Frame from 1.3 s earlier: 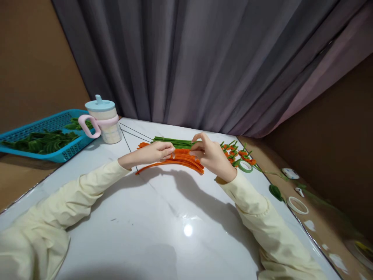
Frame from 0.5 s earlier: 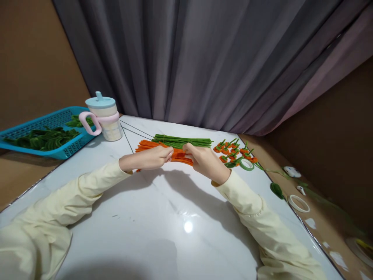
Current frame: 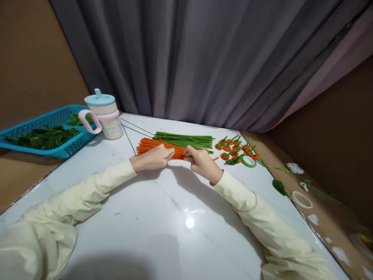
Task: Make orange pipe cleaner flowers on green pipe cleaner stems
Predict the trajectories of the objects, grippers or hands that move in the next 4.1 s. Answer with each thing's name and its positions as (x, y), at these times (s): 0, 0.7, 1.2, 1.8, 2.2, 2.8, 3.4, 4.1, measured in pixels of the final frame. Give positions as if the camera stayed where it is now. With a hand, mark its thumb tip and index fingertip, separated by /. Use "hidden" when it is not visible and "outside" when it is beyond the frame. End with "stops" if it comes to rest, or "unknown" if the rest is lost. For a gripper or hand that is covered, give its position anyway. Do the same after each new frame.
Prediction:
coiled orange pipe cleaner: (180, 154) (183, 174) (180, 173) (183, 174) (182, 174) (183, 174) (184, 175) (185, 176)
left hand: (168, 157)/(167, 161) (168, 177)/(172, 178) (173, 172)/(171, 176) (169, 174)/(173, 177) (171, 175)/(174, 178) (172, 174)/(173, 178) (169, 176)/(174, 178) (176, 168)/(173, 173)
right hand: (191, 160)/(184, 159) (194, 180)/(188, 179) (192, 182)/(182, 169) (189, 181)/(185, 172) (194, 184)/(187, 176) (192, 179)/(185, 170) (194, 181)/(186, 173) (186, 179)/(189, 168)

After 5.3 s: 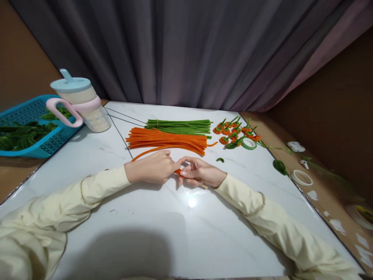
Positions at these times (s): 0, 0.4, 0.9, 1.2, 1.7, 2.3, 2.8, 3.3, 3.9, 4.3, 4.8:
coiled orange pipe cleaner: (178, 172) (180, 175) (176, 165) (175, 171) (178, 166) (180, 161) (189, 165) (190, 171) (187, 175) stops
thin wooden stick: (199, 184) (196, 184) (188, 170) (187, 175) (189, 175) (191, 165) hidden hidden hidden hidden hidden
left hand: (167, 168)/(183, 163) (169, 173)/(178, 170) (164, 162)/(165, 168) (171, 165)/(161, 173) (189, 176)/(183, 168) (168, 157)/(165, 163) (176, 161)/(183, 166) (181, 169)/(181, 175) (178, 176)/(188, 174) (177, 176)/(188, 174) (174, 178)/(179, 184)
right hand: (181, 173)/(181, 165) (180, 177)/(178, 167) (183, 164)/(185, 165) (194, 176)/(194, 179) (194, 173)/(191, 178) (192, 170)/(193, 165) (197, 171)/(191, 166) (190, 176)/(192, 172) (189, 177)/(185, 171) (185, 178)/(184, 174) (188, 179)/(185, 177)

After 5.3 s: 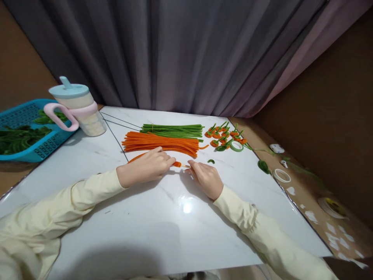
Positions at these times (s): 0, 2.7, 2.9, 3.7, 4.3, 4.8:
coiled orange pipe cleaner: (177, 164) (177, 177) stops
thin wooden stick: (185, 166) hidden hidden (257, 161) (258, 148) (259, 132)
left hand: (167, 165)/(170, 169) (183, 179)/(173, 177) (180, 178)/(173, 178) (180, 176)/(171, 181) (179, 177)/(172, 179) (179, 180)/(172, 179)

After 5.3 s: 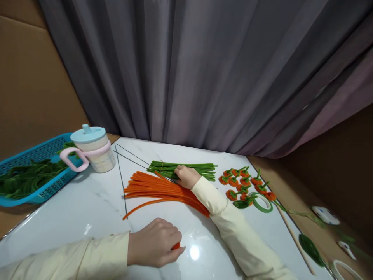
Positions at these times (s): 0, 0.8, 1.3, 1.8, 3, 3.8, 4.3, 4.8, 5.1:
coiled orange pipe cleaner: (175, 246) hidden hidden hidden (169, 175) (176, 185) (178, 188) (181, 192) (184, 202)
small bunch of green pipe cleaners: hidden (200, 166) (223, 165) (190, 212) (195, 215) stops
single green pipe cleaner: hidden hidden hidden hidden (191, 206) (260, 188) (264, 191) (258, 193) (242, 191)
left hand: (180, 249)/(172, 247) (177, 213)/(183, 203) (177, 178)/(172, 172) (176, 165)/(174, 163) (178, 157)/(178, 175) (189, 168)/(180, 190) (192, 171)/(178, 190) (197, 176)/(182, 192) (202, 190)/(186, 203)
right hand: (176, 180)/(175, 176) (189, 166)/(189, 167) (206, 163)/(208, 168) (184, 211)/(186, 216) (193, 205)/(192, 211) (257, 183)/(246, 189) (259, 184)/(245, 191) (251, 187)/(237, 194) (231, 189)/(218, 195)

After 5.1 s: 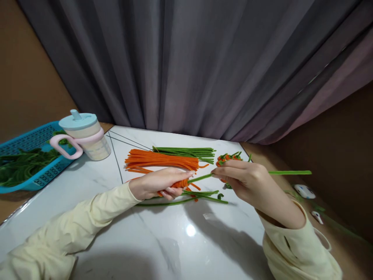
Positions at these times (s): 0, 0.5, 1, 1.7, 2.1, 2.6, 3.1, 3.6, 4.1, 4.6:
coiled orange pipe cleaner: (180, 184) (181, 190) (179, 193) (181, 193) (184, 204) (181, 195) (177, 186) (179, 189) (186, 183) (185, 181)
single green pipe cleaner: (233, 172) (219, 175) (207, 178) (197, 186) (202, 203) (202, 204) (204, 196) (198, 183) (195, 172) (196, 170)
left hand: (196, 172)/(182, 184) (199, 177)/(182, 196) (198, 179)/(179, 195) (192, 181)/(190, 198) (197, 194)/(194, 212) (191, 190)/(179, 199) (184, 180)/(182, 188) (186, 180)/(185, 190) (194, 172)/(196, 181) (190, 171)/(192, 180)
right hand: (223, 171)/(211, 177) (220, 172)/(211, 179) (210, 175)/(202, 184) (201, 186)/(197, 184) (210, 206)/(214, 219) (216, 215)/(206, 217) (214, 218)/(202, 208) (213, 198)/(209, 186) (175, 199)/(175, 224) (180, 204)/(181, 214)

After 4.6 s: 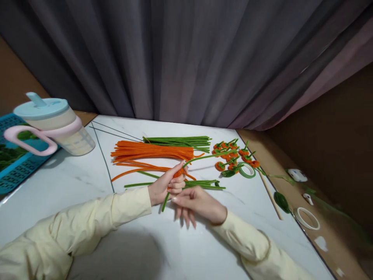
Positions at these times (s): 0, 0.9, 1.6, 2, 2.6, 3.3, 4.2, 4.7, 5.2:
coiled orange pipe cleaner: (179, 173) (182, 178) (183, 175) (181, 174) (180, 182) (180, 185) (183, 191) stops
single green pipe cleaner: (191, 160) (204, 160) (198, 170) (196, 170) (193, 180) (196, 185) (198, 192) (198, 192) (195, 191)
left hand: (184, 161)/(186, 171) (188, 170)/(188, 180) (189, 161)/(190, 175) (187, 161)/(187, 175) (193, 172)/(185, 180) (192, 178)/(185, 188) (193, 184)/(185, 191) (194, 182)/(189, 191) (194, 182)/(186, 188)
right hand: (174, 198)/(176, 208) (236, 153)/(225, 159) (175, 204)/(176, 208) (175, 204)/(172, 206) (176, 240)/(182, 229) (184, 218)/(179, 219) (185, 215)/(180, 219) (186, 223)/(176, 208) (181, 224)/(172, 222)

